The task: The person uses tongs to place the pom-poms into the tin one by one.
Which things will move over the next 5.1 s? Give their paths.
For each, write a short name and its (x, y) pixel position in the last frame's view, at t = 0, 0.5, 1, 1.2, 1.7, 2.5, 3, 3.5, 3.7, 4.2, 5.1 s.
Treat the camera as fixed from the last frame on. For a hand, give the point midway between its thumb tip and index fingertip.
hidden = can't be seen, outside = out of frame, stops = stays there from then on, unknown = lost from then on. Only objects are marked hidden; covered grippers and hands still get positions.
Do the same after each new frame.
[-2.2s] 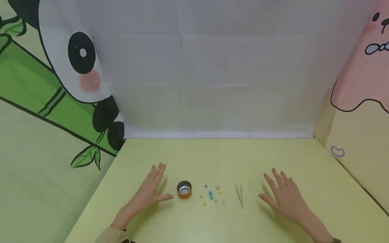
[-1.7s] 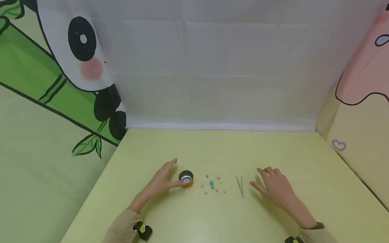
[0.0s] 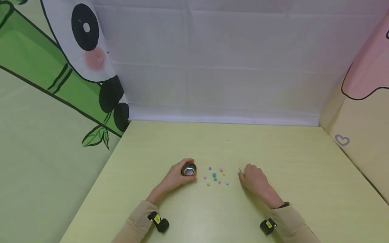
metal tweezers: (243, 173) (242, 174) (240, 174) (239, 178) (235, 183) (233, 183) (233, 181) (227, 175) (223, 174) (214, 168) (197, 165)
small light blue pom-pom: (227, 184) (227, 184) (227, 184) (227, 184) (227, 184) (227, 184) (227, 183) (221, 177) (217, 176) (208, 169) (191, 166)
right hand: (239, 174) (238, 176) (235, 174) (232, 178) (228, 183) (227, 182) (227, 181) (221, 175) (217, 173) (208, 167) (190, 164)

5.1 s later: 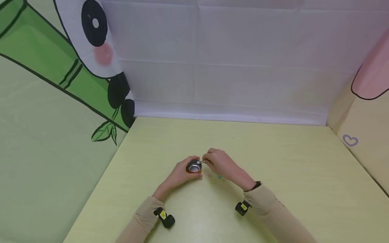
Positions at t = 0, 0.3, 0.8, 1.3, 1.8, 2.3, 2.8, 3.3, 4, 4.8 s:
metal tweezers: (204, 162) (202, 161) (205, 159) (209, 158) (219, 154) (234, 154) (239, 161) (237, 169) (236, 169) (232, 160)
small yellow pom-pom: (230, 171) (230, 171) (230, 171) (230, 171) (230, 171) (230, 171) (230, 171) (230, 171) (229, 171) (224, 162)
left hand: (196, 166) (197, 166) (199, 164) (199, 163) (202, 160) (204, 159) (202, 161) (198, 165) (197, 165) (199, 163)
right hand: (198, 161) (197, 161) (199, 160) (202, 160) (214, 154) (228, 154) (234, 160) (231, 168) (230, 169) (226, 159)

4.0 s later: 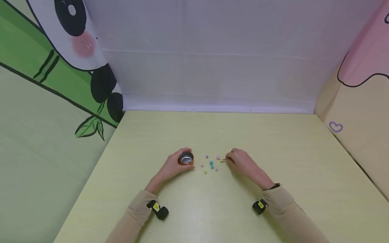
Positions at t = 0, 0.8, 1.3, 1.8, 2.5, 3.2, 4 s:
metal tweezers: (227, 160) (222, 151) (215, 146) (206, 146) (192, 152) stops
small yellow pom-pom: (221, 162) (216, 153) (209, 148) (200, 148) (186, 155) stops
right hand: (221, 160) (217, 150) (209, 146) (199, 146) (185, 152) stops

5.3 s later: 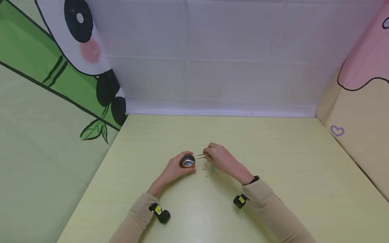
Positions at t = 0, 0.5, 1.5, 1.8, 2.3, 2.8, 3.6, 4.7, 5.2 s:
metal tweezers: (204, 156) (214, 155) (228, 154) (230, 152) (231, 150) (231, 150) (223, 149) (208, 153) (204, 153)
large pink pom-pom: hidden hidden (224, 155) (224, 155) (226, 152) (226, 152) (218, 150) (202, 154) (199, 154)
left hand: (189, 161) (189, 161) (193, 158) (195, 156) unknown
right hand: (199, 155) (209, 155) (222, 155) (225, 152) (226, 151) (225, 150) (217, 150) (202, 153) (198, 153)

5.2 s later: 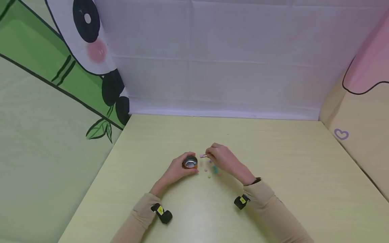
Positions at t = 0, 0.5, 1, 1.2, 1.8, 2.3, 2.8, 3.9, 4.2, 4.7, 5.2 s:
metal tweezers: (207, 155) (205, 154) (204, 153) (204, 153) (203, 154) (203, 154) (204, 155) (213, 156) (215, 159) (218, 161) (224, 161)

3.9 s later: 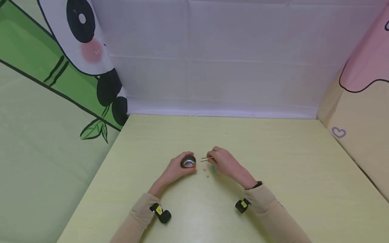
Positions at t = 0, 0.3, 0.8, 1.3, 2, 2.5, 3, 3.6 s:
metal tweezers: (208, 159) (210, 162) (212, 164) (219, 163) (221, 163) (220, 161) (211, 161) (204, 159)
large turquoise pom-pom: (213, 167) (213, 167) (213, 167) (213, 167) (215, 165) (214, 163) (206, 161) (198, 158)
right hand: (202, 159) (204, 162) (207, 164) (213, 163) (214, 163) (214, 161) (205, 161) (198, 158)

